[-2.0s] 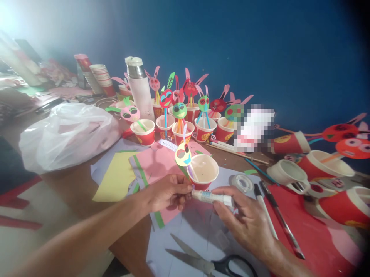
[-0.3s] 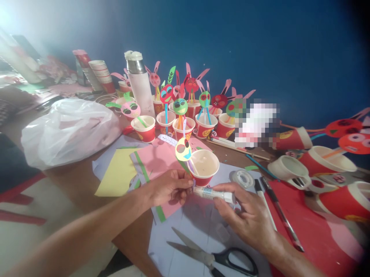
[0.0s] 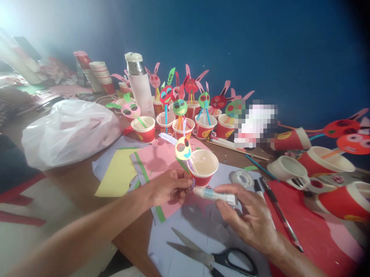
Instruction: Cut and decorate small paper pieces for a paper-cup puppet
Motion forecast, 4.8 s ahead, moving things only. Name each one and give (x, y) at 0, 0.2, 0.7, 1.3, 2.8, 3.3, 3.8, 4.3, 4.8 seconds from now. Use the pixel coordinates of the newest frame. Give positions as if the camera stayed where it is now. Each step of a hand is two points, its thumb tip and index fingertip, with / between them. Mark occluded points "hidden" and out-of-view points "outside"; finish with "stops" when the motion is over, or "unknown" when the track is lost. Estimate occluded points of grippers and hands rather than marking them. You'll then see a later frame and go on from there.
white glue stick: (215, 195) (217, 197) (231, 185) (251, 180) (215, 184) (209, 192) (206, 191) (208, 197) (220, 205)
clear glue stick cap: (221, 232) (221, 232) (221, 232) (221, 232) (221, 232) (221, 232) (221, 232) (223, 230) (240, 215)
paper cup with yellow bunny puppet: (203, 166) (203, 166) (198, 163) (199, 158) (202, 156) stops
left hand: (196, 181)/(189, 187) (195, 180)/(187, 185) (187, 176)/(185, 178) (187, 166)/(186, 167) (219, 185)/(220, 175) (214, 187)/(214, 193) (209, 187)/(213, 188) (208, 190)/(218, 195) (225, 210)/(229, 208)
right hand: (220, 201)/(216, 194) (224, 203)/(220, 196) (236, 188)/(237, 180) (261, 183)/(260, 175) (223, 193)/(221, 184) unknown

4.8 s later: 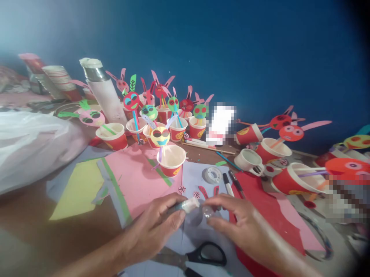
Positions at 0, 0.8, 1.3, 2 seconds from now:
white glue stick: (185, 206) (189, 214) (189, 211) (185, 209)
clear glue stick cap: (208, 212) (205, 202) (207, 204) hidden
left hand: (187, 210)/(195, 207) (192, 218)/(201, 206) (191, 214)/(199, 205) (188, 205)/(194, 198)
right hand: (207, 221)/(203, 213) (210, 201)/(202, 196) (211, 202)/(203, 197) (206, 198)/(206, 214)

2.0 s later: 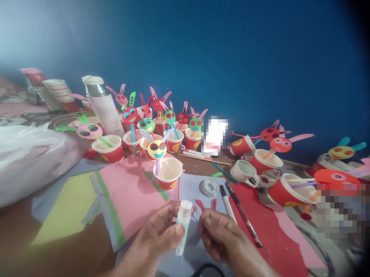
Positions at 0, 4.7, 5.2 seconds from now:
white glue stick: (183, 227) (188, 236) (190, 229)
clear glue stick cap: hidden (178, 217) (213, 221)
left hand: (185, 223)/(191, 214) (191, 230)/(192, 224) (196, 228)/(198, 228)

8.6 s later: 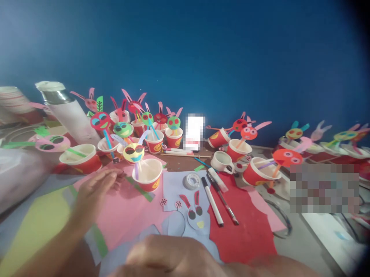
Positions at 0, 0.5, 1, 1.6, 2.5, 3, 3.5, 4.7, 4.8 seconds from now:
small green paper piece: (200, 168) (200, 168) (200, 168) (200, 168) (200, 168) (200, 168) (200, 168) (181, 188) (173, 202)

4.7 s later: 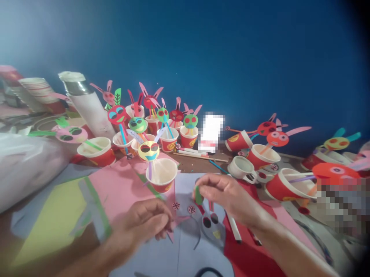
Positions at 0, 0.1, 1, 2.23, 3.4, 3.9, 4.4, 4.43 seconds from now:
small green paper piece: (199, 195) (191, 212) (175, 227) (173, 228) hidden hidden outside outside
left hand: (171, 214)/(170, 225) (176, 218)/(174, 225) (178, 223)/(169, 226) (172, 222)/(164, 230) (115, 174)/(112, 197) (125, 175)/(122, 198) unknown
right hand: (200, 187)/(197, 194) (189, 204)/(190, 211) (175, 230)/(177, 240) (181, 227)/(180, 234) unknown

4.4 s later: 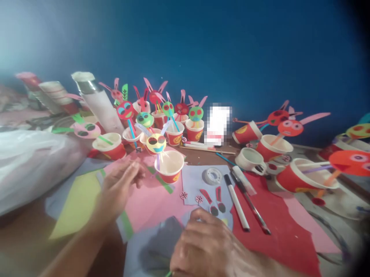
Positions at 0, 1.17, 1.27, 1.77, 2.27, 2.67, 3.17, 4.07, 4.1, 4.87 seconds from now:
paper cup with yellow bunny puppet: (169, 166) (169, 166) (169, 166) (171, 169) (166, 173) (168, 173) (166, 173) (171, 178) stops
small green paper piece: (169, 273) (217, 166) stops
left hand: (140, 166)/(145, 170) (149, 174)/(150, 169) (154, 181)/(159, 174) (163, 183)/(171, 178) (151, 183)/(160, 184) (152, 183)/(163, 181) (149, 183)/(161, 182) (149, 188)/(162, 189) stops
right hand: (171, 263)/(173, 267) (227, 159)/(221, 157) (228, 159)/(223, 157) (223, 161)/(220, 162) (207, 174)/(203, 179) (189, 189)/(184, 193) (188, 192)/(186, 196) (192, 185)/(191, 189) stops

